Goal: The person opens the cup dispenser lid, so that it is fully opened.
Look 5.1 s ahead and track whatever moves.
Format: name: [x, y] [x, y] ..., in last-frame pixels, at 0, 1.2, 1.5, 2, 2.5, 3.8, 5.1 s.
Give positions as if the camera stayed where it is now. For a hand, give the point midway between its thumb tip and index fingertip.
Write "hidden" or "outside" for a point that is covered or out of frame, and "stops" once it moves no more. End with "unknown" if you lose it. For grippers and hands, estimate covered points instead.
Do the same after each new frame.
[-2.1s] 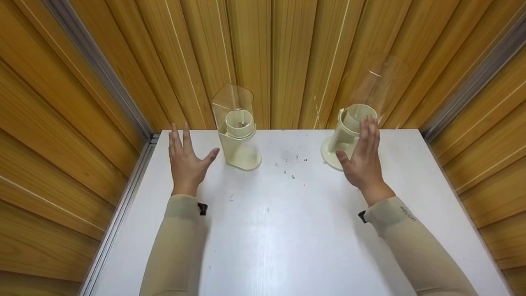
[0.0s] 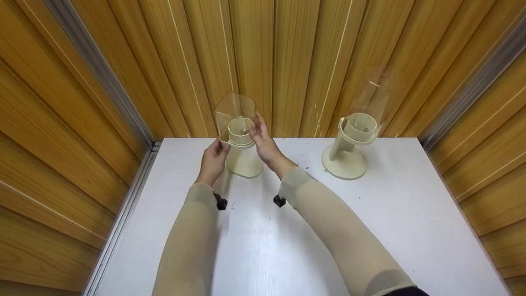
cream cup dispenser stand with side pocket: [242, 148] [250, 155] [253, 157] [258, 163] [263, 172] [263, 191] [263, 192]
clear D-shaped dispenser lid: [237, 118] [249, 128] [252, 130] [258, 136] [262, 145] [260, 166] [260, 167]
left hand: [232, 141] [241, 152] [244, 155] [250, 162] [255, 170] [261, 185] [261, 187]
right hand: [258, 121] [270, 129] [272, 132] [277, 139] [279, 149] [277, 170] [269, 163]

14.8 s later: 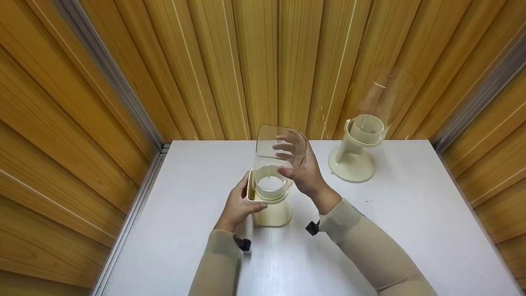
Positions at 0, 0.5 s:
clear D-shaped dispenser lid: [277, 159] [288, 138]
right hand: [285, 151] [295, 131]

